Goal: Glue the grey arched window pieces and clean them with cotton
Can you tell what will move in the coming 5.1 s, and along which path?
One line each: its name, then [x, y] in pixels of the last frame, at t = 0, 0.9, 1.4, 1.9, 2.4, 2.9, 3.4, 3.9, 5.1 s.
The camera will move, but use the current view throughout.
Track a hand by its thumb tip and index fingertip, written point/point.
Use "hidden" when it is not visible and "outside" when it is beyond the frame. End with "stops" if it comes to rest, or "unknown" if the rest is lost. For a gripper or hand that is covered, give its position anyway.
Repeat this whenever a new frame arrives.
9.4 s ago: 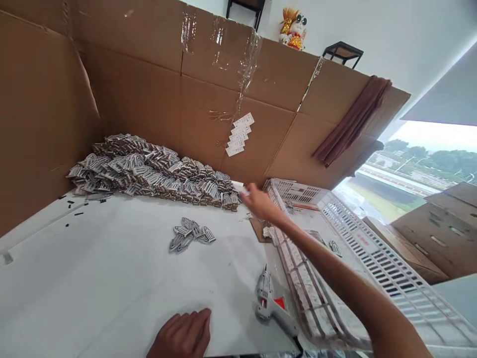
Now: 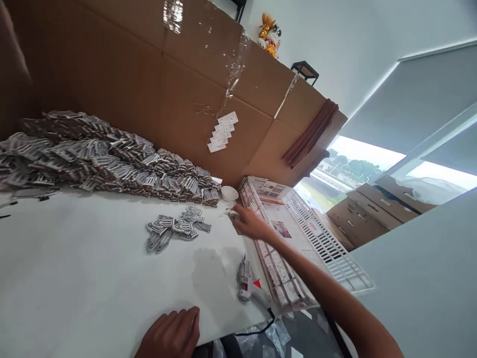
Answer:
grey arched window piece with white frame: hidden [183, 265] [183, 265] [183, 265] [183, 265] [183, 265] [186, 267] [182, 269] [126, 244]
grey arched window piece: hidden hidden hidden [281, 190] [215, 268] [210, 257] [209, 261] [206, 265] [156, 257]
left hand: [179, 325]/[200, 315] [190, 314]/[194, 314] [193, 312]/[196, 303] [185, 309]/[201, 312] [193, 315]/[200, 310] [186, 296]/[185, 287] [190, 273]/[189, 251] [179, 222]/[170, 211] [136, 247]/[117, 241]
right hand: [234, 220]/[229, 214] [200, 259]/[202, 240] [254, 195]/[256, 192] [274, 191]/[276, 190] [217, 275]/[217, 276] [212, 260]/[216, 261] [211, 260]/[215, 263] [208, 263]/[211, 265] [160, 256]/[161, 253]

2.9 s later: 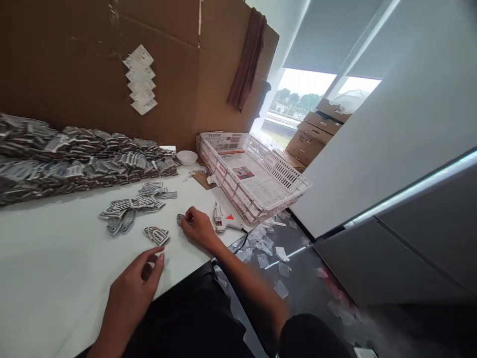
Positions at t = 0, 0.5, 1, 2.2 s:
grey arched window piece with white frame: [157, 236] [160, 236] [155, 239] [74, 244]
grey arched window piece: [181, 220] [181, 223] [179, 226] [118, 241]
left hand: [164, 255]/[163, 250] [167, 239]/[159, 223] [135, 203]/[122, 198] [90, 243]/[63, 247]
right hand: [185, 221]/[188, 220] [183, 221]/[187, 222] [181, 225]/[184, 225] [123, 238]/[123, 235]

